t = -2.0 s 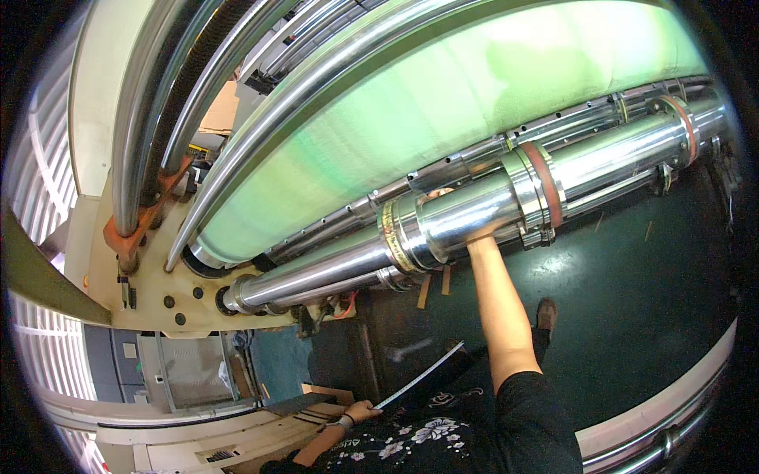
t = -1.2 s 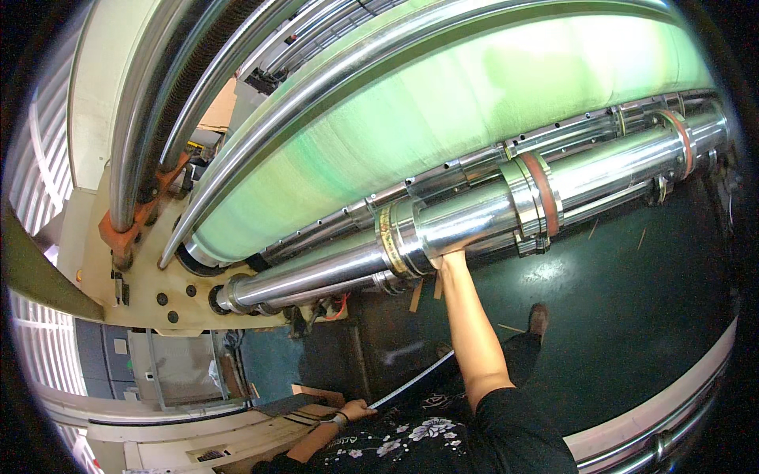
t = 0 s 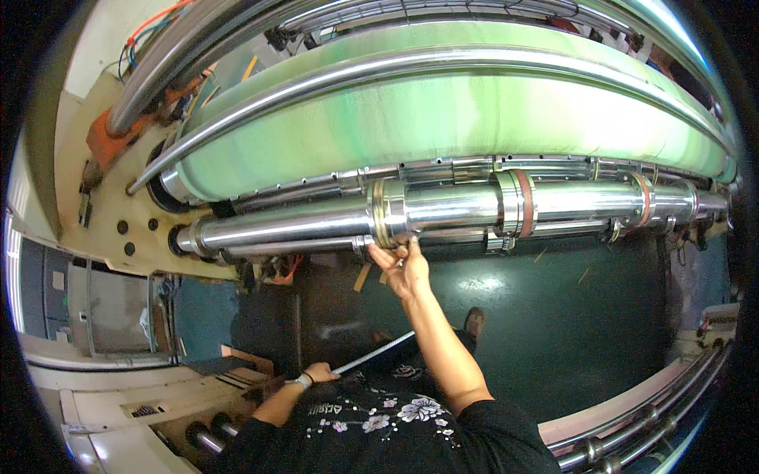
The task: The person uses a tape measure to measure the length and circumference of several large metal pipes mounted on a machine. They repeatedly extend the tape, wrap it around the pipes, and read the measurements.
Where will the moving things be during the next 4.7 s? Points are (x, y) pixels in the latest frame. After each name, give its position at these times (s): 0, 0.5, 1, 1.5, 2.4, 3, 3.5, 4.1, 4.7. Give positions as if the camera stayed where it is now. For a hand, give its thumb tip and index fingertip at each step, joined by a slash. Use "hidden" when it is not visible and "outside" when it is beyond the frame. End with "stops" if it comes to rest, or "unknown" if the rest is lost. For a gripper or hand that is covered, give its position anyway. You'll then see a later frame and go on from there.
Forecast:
tape measure with green case: (362, 359) (369, 348) (372, 341) (372, 332) (377, 295) (415, 252) (374, 250) (370, 245) (368, 243)
silver hex key: (400, 257) (395, 207) (349, 176) (346, 181) (339, 169) (320, 175) (359, 227) (398, 280) hidden
metal collar with yellow band: (387, 212) (386, 212) (369, 214) (370, 212) (367, 218) (347, 220) (356, 215) (351, 236) (351, 236)
left hand: (340, 378)/(327, 375) (346, 366)/(336, 365) (344, 360)/(341, 369) (343, 347)/(340, 354) (344, 303)/(340, 307) (353, 265)/(349, 271) (341, 254)/(341, 254) (336, 248)/(335, 246) (334, 245)/(334, 244)
right hand: (413, 236)/(395, 249) (398, 209)/(396, 194) (362, 184)/(368, 184) (357, 185)/(363, 185) (346, 177)/(355, 178) (335, 183)/(342, 185) (340, 178)/(350, 181) (410, 269)/(398, 277) (395, 249)/(372, 245)

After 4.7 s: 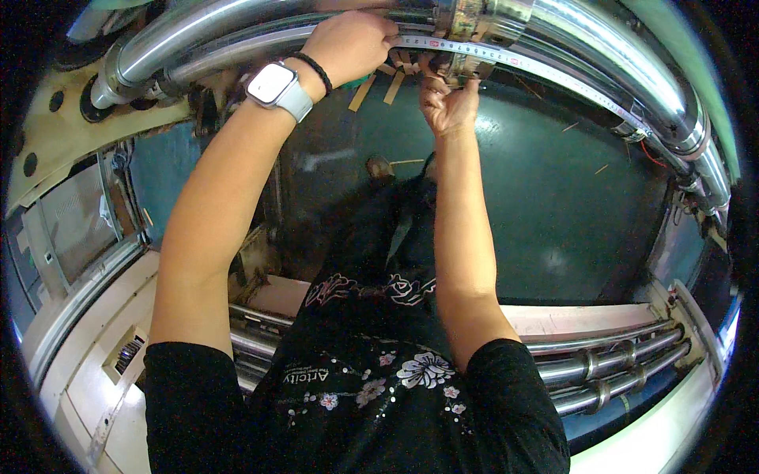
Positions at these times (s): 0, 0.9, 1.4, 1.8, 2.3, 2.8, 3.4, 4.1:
right hand: (473, 68)/(436, 53) (492, 66)/(447, 53) (479, 62)/(452, 47) (477, 64)/(447, 49) (477, 63)/(446, 48) stops

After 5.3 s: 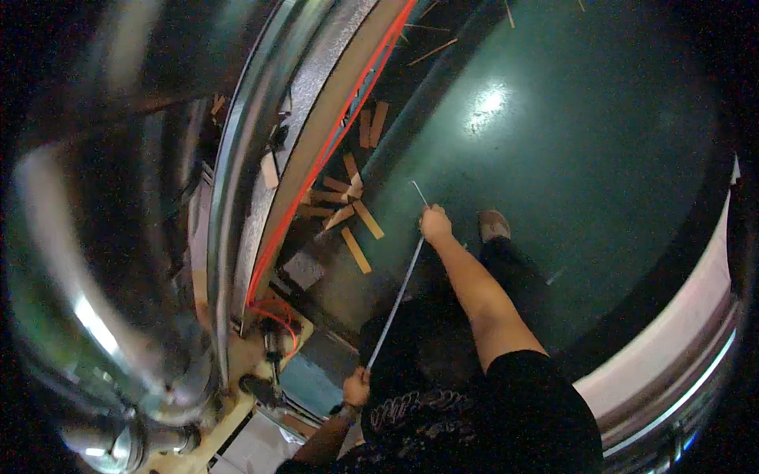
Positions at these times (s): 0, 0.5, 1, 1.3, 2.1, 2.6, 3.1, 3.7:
tape measure with green case: (391, 318) (395, 309) (404, 329) (400, 365) (382, 394) (371, 402) (392, 394) (380, 399)
silver hex key: hidden (439, 200) (392, 197) (265, 399) (200, 344) (234, 358) (257, 361) (208, 341)
left hand: (367, 371)/(365, 375) (371, 356)/(371, 364) (371, 366)/(367, 364) (371, 391)/(370, 389) (358, 430)/(360, 430) (359, 438)/(361, 441) (374, 431)/(377, 434) (369, 434)/(371, 436)
right hand: (423, 217)/(427, 213) (418, 194)/(419, 191) (400, 199)/(398, 198) (291, 397)/(291, 388) (222, 363)/(224, 352) (237, 356)/(232, 363) (273, 372)/(275, 365) (215, 351)/(223, 339)

